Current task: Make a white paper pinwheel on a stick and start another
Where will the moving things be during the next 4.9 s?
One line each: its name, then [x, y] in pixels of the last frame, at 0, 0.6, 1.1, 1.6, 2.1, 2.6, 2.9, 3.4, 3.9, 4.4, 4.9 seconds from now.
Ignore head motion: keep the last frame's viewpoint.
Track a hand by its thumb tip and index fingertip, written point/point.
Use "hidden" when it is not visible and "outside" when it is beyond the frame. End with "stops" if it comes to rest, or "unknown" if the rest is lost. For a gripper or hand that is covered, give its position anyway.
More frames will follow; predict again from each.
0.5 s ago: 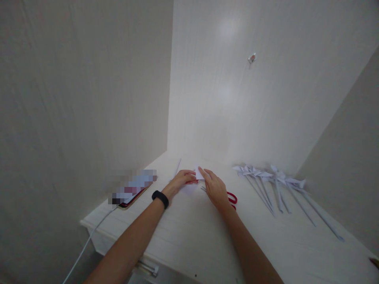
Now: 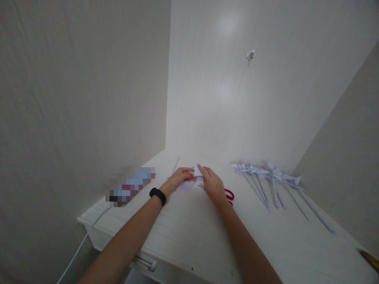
right hand: [206, 177]/[199, 165] [200, 177]/[199, 165] [201, 177]/[199, 167] [200, 177]/[198, 168] [200, 177]/[198, 168] [201, 175]/[201, 165] [202, 174]/[205, 166] [202, 175]/[204, 171] [200, 177]/[199, 177] stops

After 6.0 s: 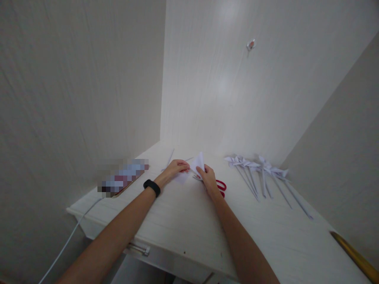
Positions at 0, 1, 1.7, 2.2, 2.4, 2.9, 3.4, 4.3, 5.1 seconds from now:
folded white paper triangle: [197, 163] [196, 163] [194, 161] [191, 167] [191, 171] [194, 178] [193, 179] [200, 183] [202, 185]
left hand: [191, 167]/[190, 168] [190, 165]/[189, 167] [187, 163]/[187, 164] [185, 172]/[183, 172] [184, 176]/[183, 177] [184, 182]/[185, 184] [183, 180]/[184, 183] [193, 186]/[192, 189] [191, 185]/[192, 186]
right hand: [197, 167]/[197, 169] [196, 167]/[196, 169] [197, 168]/[197, 168] [198, 173]/[198, 172] [200, 180]/[200, 178] [205, 193]/[204, 187] [205, 191]/[205, 186] [195, 192]/[202, 182] [203, 191]/[204, 189]

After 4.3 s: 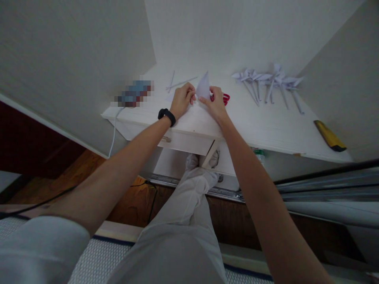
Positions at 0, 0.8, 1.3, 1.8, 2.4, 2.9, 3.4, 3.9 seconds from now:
left hand: [196, 90]/[195, 94] [194, 88]/[195, 90] [198, 88]/[196, 92] [196, 89]/[196, 93] [189, 85]/[190, 87] [195, 87]/[192, 90] [192, 87]/[192, 90] [192, 87]/[191, 90]
right hand: [199, 97]/[205, 90] [205, 91]/[206, 91] [208, 90]/[209, 93] [208, 90]/[208, 95] [204, 91]/[206, 91] stops

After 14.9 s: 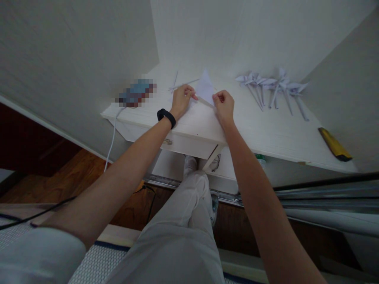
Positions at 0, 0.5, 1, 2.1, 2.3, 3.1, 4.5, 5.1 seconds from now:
folded white paper triangle: [205, 88] [205, 89] [206, 91] [207, 93] [207, 93] [206, 95] [206, 97] [207, 99]
right hand: [213, 92]/[214, 98] [213, 92]/[214, 98] [213, 92]/[214, 97] [214, 92]/[214, 95] [214, 93]/[213, 96] [212, 92]/[214, 99] [211, 93]/[211, 104] [212, 91]/[213, 107]

